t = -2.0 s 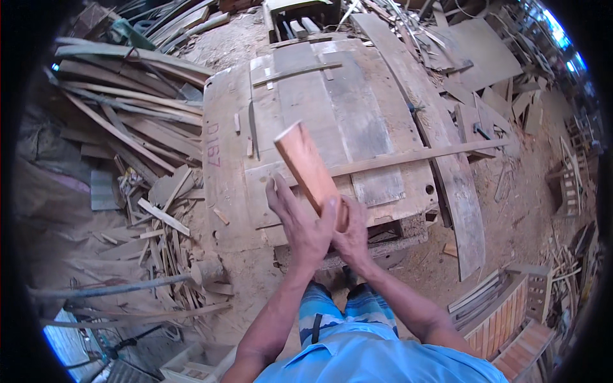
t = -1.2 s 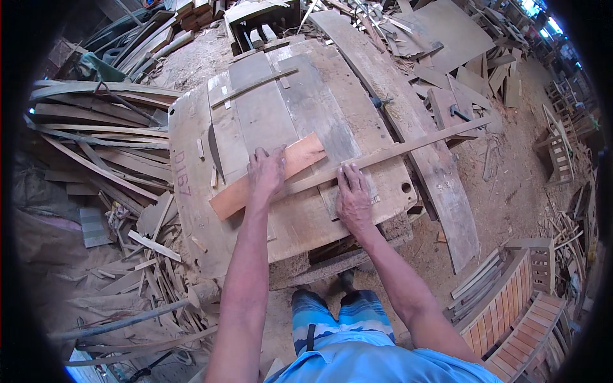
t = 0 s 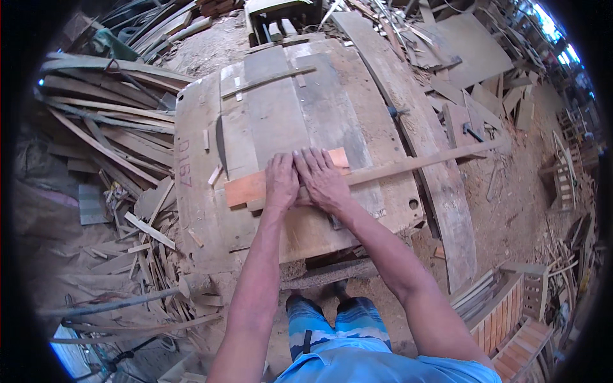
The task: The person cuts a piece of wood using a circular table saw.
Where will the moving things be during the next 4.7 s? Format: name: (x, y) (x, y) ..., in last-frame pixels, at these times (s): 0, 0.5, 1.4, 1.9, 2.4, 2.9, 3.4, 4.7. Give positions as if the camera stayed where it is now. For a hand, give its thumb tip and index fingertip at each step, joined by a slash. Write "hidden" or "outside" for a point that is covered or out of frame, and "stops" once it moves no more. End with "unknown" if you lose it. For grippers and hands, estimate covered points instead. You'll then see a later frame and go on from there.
short reddish wooden board: (286, 177) (283, 173) (280, 152) (282, 153) (286, 206) (464, 299) (439, 294) hidden
wooden saw sled with long fence strip: (378, 172) (361, 169) (355, 150) (362, 149) (369, 189) stops
left hand: (298, 164)/(291, 158) (290, 163)/(283, 161) (284, 140)/(279, 141) (284, 145)/(281, 146) (290, 214)/(278, 201) (311, 317)/(314, 296) (272, 380)/(257, 373) outside
right hand: (294, 199)/(297, 151) (301, 199)/(299, 154) (299, 173)/(295, 131) (298, 176)/(297, 134) (329, 208)/(330, 198) (458, 312)/(451, 313) (404, 295)/(406, 287) outside/(242, 381)

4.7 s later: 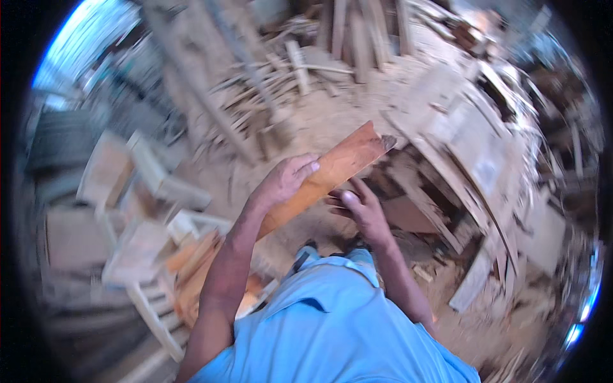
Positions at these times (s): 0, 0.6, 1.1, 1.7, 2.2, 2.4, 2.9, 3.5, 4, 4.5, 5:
long orange board with a dark tip: (321, 178) (447, 192) (455, 190) (458, 191) (461, 184) (463, 178) (466, 170) (466, 169) stops
wooden saw sled with long fence strip: (464, 187) (464, 187) (464, 187) (479, 210) (478, 203) (479, 196) (482, 188) stops
left hand: (310, 170)/(314, 162) (399, 146)/(397, 146) (417, 146)/(416, 145) (418, 150)/(414, 144) (458, 172)/(458, 164) (462, 166)/(461, 160) (467, 159)/(465, 153) stops
right hand: (349, 195)/(344, 182) (473, 225)/(467, 223) (474, 218)/(466, 219) (449, 192)/(464, 177) (453, 190)/(468, 174) (455, 185)/(469, 169) (459, 179)/(472, 164) (458, 175)/(468, 164) (458, 175)/(467, 162) (457, 174)/(465, 162) (458, 174)/(473, 158)

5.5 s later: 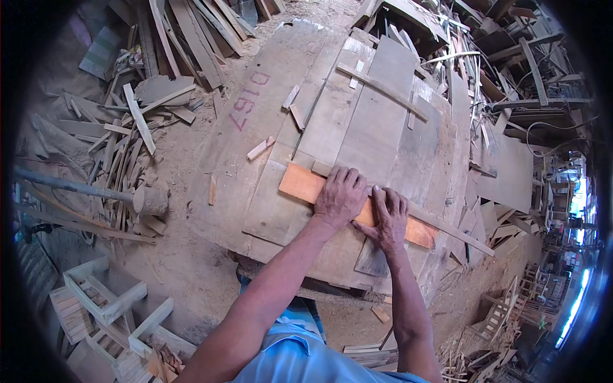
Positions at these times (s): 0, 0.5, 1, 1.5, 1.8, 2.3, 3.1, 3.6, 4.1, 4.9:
long orange board with a dark tip: (359, 206) (361, 202) (360, 197) (360, 193) (363, 189) (365, 182) (372, 174) (368, 192) (350, 258) (402, 265)
wooden saw sled with long fence strip: (407, 207) (408, 204) (408, 201) (409, 197) (412, 193) (412, 188) (417, 176) (417, 192) (408, 252) (407, 251)
left hand: (368, 190)/(358, 182) (370, 185)/(360, 178) (371, 180)/(361, 174) (371, 173)/(363, 168) (372, 169)/(364, 165) (372, 161)/(367, 158) (379, 155)/(371, 149) (370, 172)/(364, 167) (339, 242)/(338, 226) (368, 296)/(381, 278)
right hand: (354, 222)/(376, 187) (357, 218)/(378, 183) (358, 215)/(380, 179) (360, 209)/(382, 174) (362, 205)/(384, 172) (365, 198)/(387, 165) (368, 185)/(389, 154) (360, 204)/(383, 172) (335, 267)/(349, 252) (335, 299)/(374, 274)

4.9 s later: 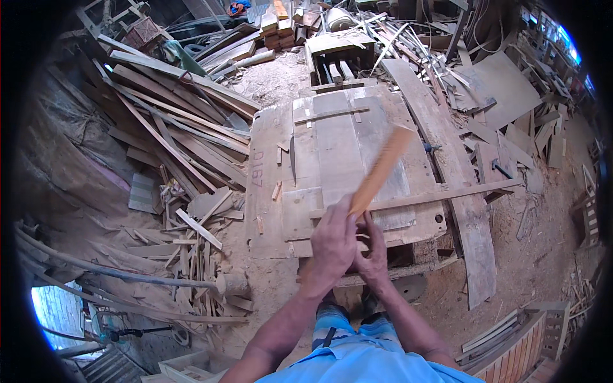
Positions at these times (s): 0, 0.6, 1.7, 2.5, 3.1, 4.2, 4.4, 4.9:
long orange board with a dark tip: (369, 190) (334, 197) (328, 201) (324, 202) (328, 201) (322, 191) (322, 189) (322, 185)
wooden saw sled with long fence strip: (420, 199) (420, 199) (423, 199) (411, 201) (417, 200) (403, 189) (403, 187) (402, 182)
left hand: (353, 219)/(349, 201) (350, 191)/(357, 179) (359, 201)/(354, 185) (355, 196)/(348, 184) (352, 195)/(347, 188) (350, 182)/(346, 177) (350, 180)/(346, 175) (349, 177)/(345, 171)
right hand: (347, 244)/(364, 212) (406, 196)/(412, 179) (402, 202)/(400, 190) (357, 219)/(361, 185) (355, 219)/(360, 187) (355, 209)/(354, 175) (356, 207)/(354, 174) (354, 203)/(353, 170)

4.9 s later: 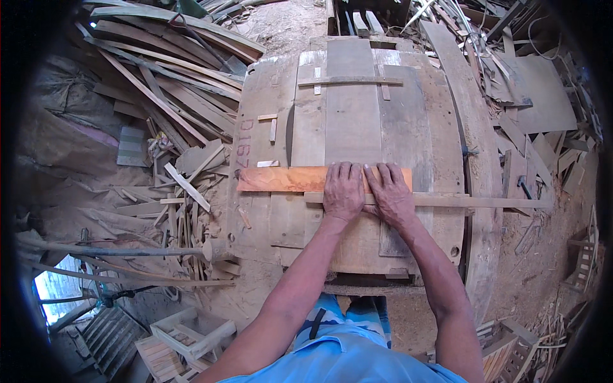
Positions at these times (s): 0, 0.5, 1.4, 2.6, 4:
long orange board with a dark tip: (325, 179) (325, 175) (324, 167) (348, 172) (455, 327)
wooden saw sled with long fence strip: (427, 200) (426, 196) (426, 188) (433, 191) (429, 241)
right hand: (362, 207)/(368, 165) (361, 201)/(368, 161) (364, 194)/(368, 153) (363, 196)/(369, 157) (464, 322)/(456, 322)

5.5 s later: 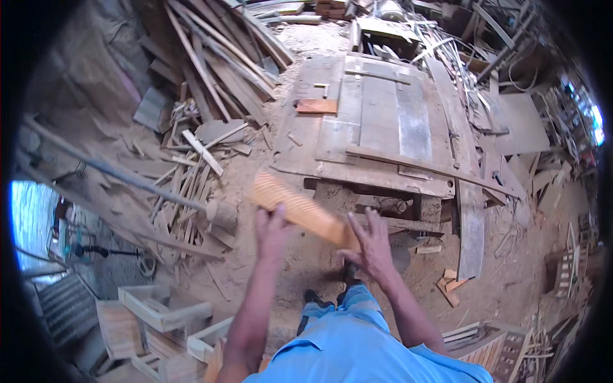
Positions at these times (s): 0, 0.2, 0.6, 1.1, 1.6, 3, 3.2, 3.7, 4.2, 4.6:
yellowish grained wooden board: (305, 211) (355, 187) (372, 174) (379, 173) (378, 166) (376, 163) (378, 162) (374, 158) (374, 141) (377, 140)
wooden saw sled with long fence strip: (433, 169) (433, 169) (433, 169) (428, 165) (427, 155) (432, 154) (425, 152) (423, 147) (419, 132) (425, 129)
left hand: (275, 210)/(272, 204) (334, 180)/(333, 179) (344, 174)/(348, 175) (378, 174)/(371, 168) (387, 156)/(380, 148) (386, 154)/(379, 148) (384, 156)/(379, 143) (385, 150)/(379, 140) (386, 132)/(380, 126) (382, 129)/(379, 124)
right hand: (344, 250)/(352, 220) (384, 218)/(392, 186) (396, 190)/(397, 168) (392, 192)/(394, 169) (394, 183)/(397, 162) (389, 176)/(412, 161) (390, 174)/(414, 156) (382, 174)/(390, 144) (384, 153)/(391, 126) (375, 151)/(386, 125)

